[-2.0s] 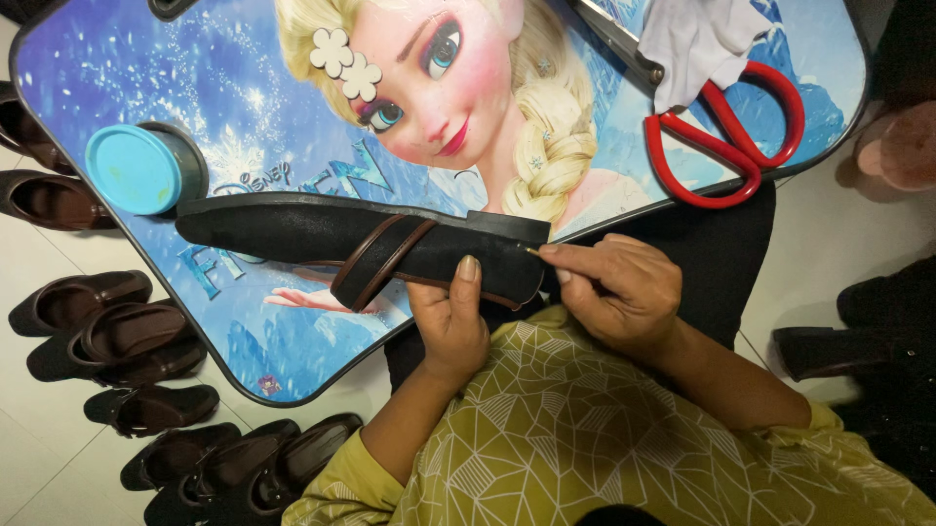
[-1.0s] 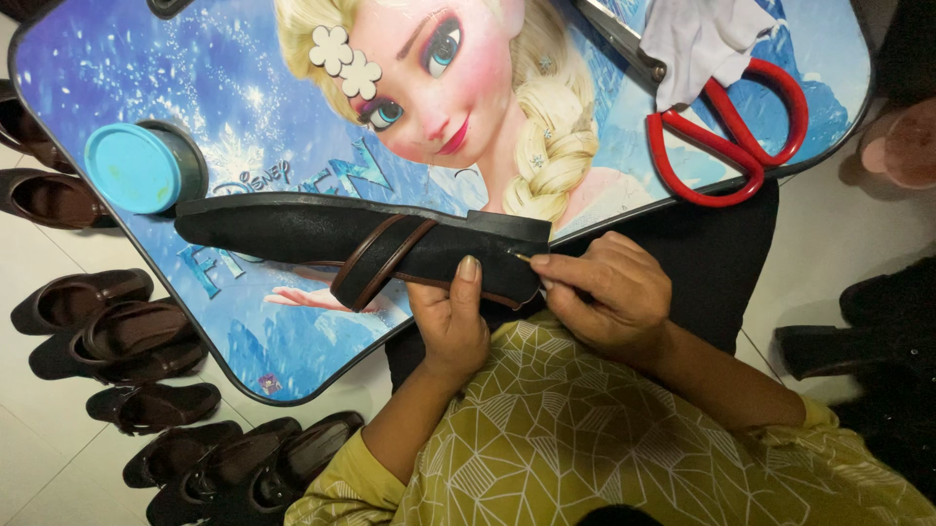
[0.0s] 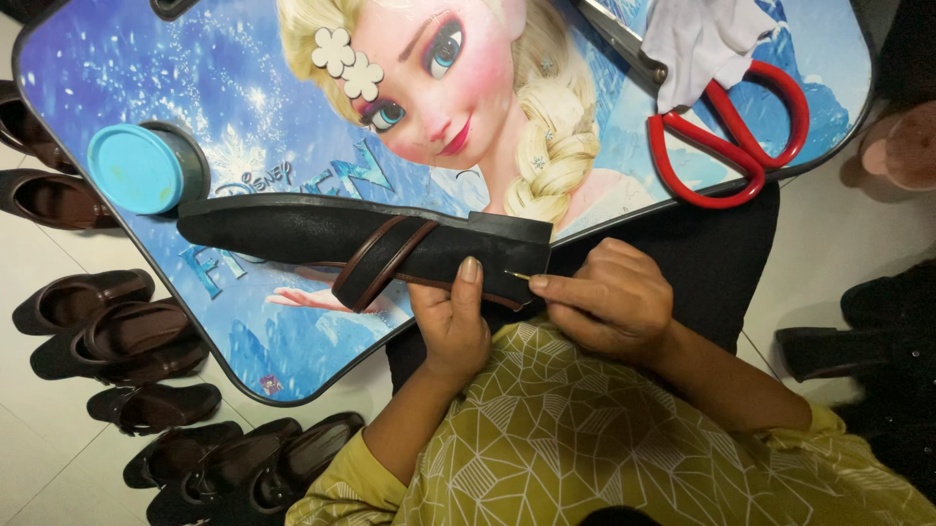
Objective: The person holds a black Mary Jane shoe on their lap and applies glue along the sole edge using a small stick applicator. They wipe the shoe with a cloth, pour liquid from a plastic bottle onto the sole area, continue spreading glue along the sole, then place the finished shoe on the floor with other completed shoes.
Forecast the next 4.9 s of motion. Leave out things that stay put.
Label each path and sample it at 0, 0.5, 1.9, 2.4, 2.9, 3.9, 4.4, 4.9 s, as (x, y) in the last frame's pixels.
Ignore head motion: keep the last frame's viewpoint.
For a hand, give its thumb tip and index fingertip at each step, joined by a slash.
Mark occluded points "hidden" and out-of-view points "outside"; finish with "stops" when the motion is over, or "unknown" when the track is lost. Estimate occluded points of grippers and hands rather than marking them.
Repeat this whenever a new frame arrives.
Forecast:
left hand: (472, 268)/(456, 240) (469, 266)/(453, 237) (472, 272)/(483, 265) (469, 259)/(483, 258) stops

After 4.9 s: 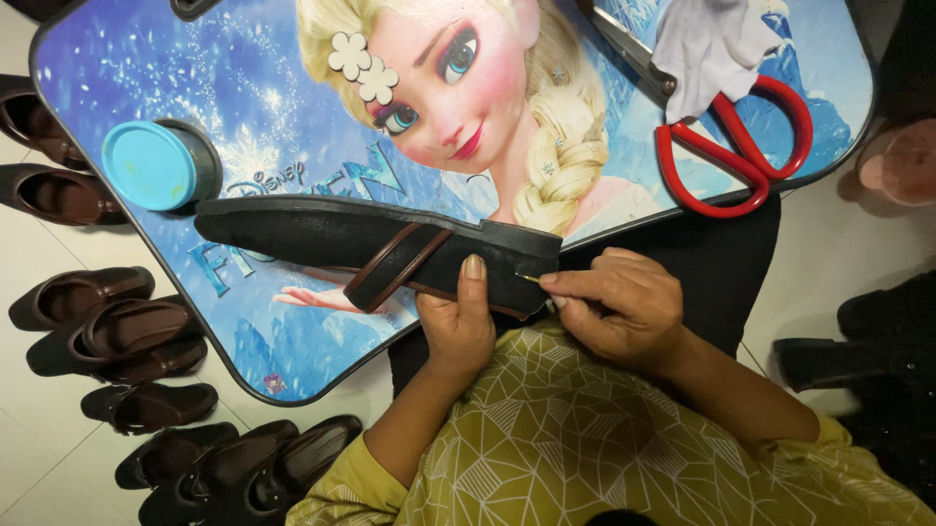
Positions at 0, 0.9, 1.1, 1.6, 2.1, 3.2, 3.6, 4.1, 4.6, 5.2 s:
thin stick applicator: (538, 281) (543, 271) (542, 270) (545, 269) (544, 269) (542, 278) (539, 283) (537, 287) (541, 286) (555, 268)
right hand: (562, 290)/(553, 279) (564, 276)/(556, 266) (562, 276)/(557, 266) (564, 275)/(560, 266) (564, 277)/(557, 265) (557, 284)/(559, 273) (554, 290)/(556, 280) (551, 297)/(552, 283) (555, 292)/(557, 283) (566, 273)/(573, 267)

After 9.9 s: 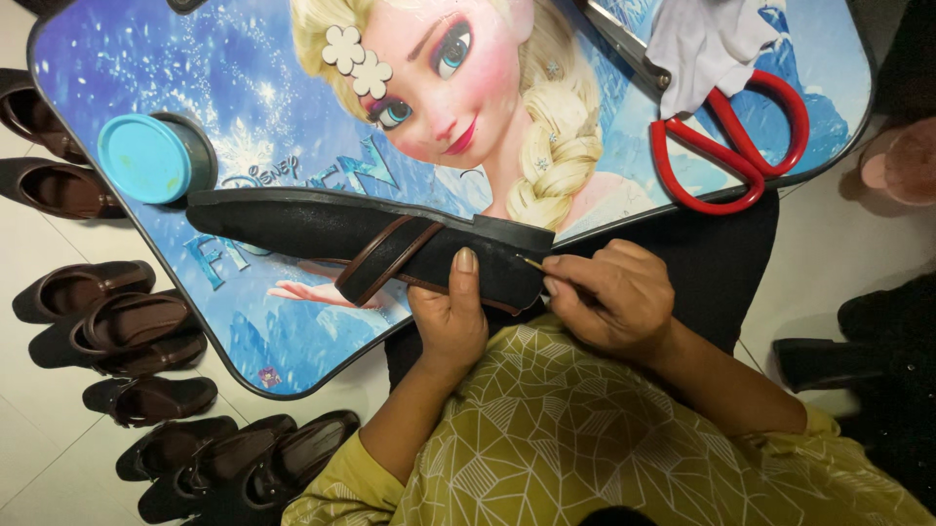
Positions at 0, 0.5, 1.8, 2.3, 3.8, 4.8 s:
right hand: (552, 271)/(558, 263) (548, 274)/(566, 268) (549, 284)/(558, 271) (551, 280)/(562, 265) (555, 275)/(554, 264) (546, 289)/(552, 275)

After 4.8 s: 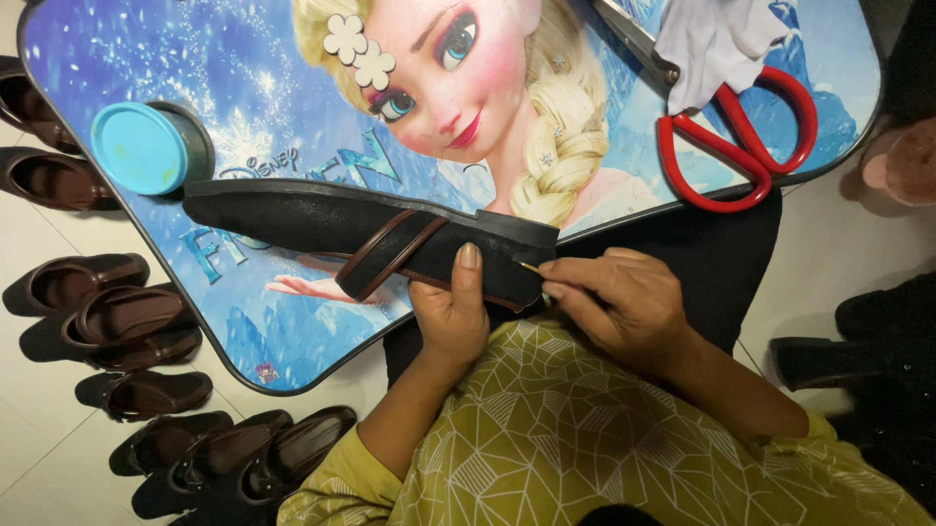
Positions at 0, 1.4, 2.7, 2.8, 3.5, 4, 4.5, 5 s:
black Mary Jane shoe with brown-trimmed strap: (379, 238) (372, 239) (373, 272) (373, 271) (374, 270) (378, 265) (313, 142) (330, 140)
thin stick applicator: (540, 272) (542, 276) (521, 331) (521, 333) (522, 331) (537, 317) (509, 202) (485, 218)
left hand: (471, 252)/(483, 262) (514, 292)/(468, 240) (508, 349)/(448, 282) (507, 348)/(448, 283) (508, 350)/(455, 285) (518, 350)/(459, 282) (476, 247)/(408, 170) (474, 237)/(416, 167)
right hand: (548, 286)/(555, 272) (561, 283)/(555, 268) (535, 342)/(533, 332) (535, 344)/(531, 335) (540, 342)/(530, 332) (557, 325)/(553, 313) (534, 219)/(530, 199) (499, 233)/(496, 211)

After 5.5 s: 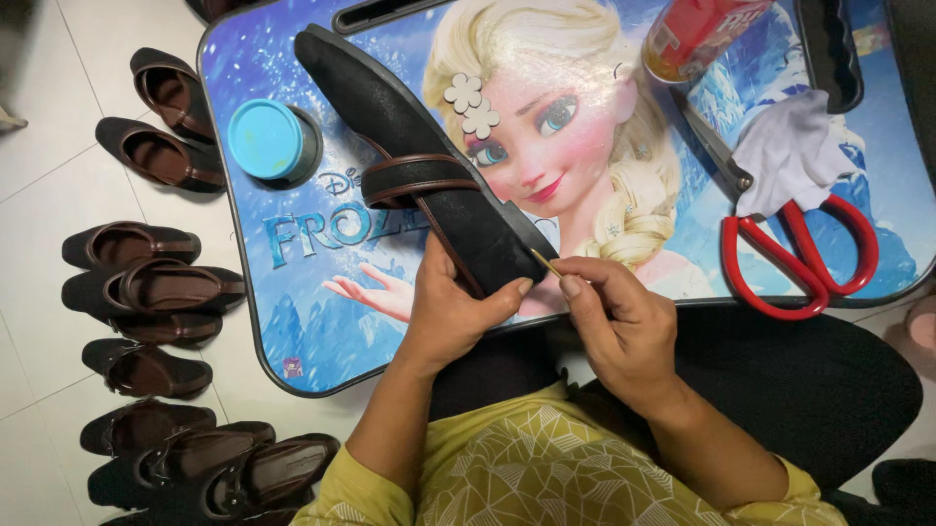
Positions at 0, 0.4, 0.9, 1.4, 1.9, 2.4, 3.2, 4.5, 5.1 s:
thin stick applicator: (556, 273) (545, 276) (538, 276) (541, 276) (551, 274) (546, 276) (529, 276) stops
right hand: (569, 280)/(561, 263) (562, 286)/(552, 269) (549, 294)/(552, 272) (548, 295)/(554, 273) (560, 288)/(560, 266) (557, 291)/(557, 267) (539, 296)/(543, 275) (550, 284)/(542, 267) (543, 286)/(549, 269)

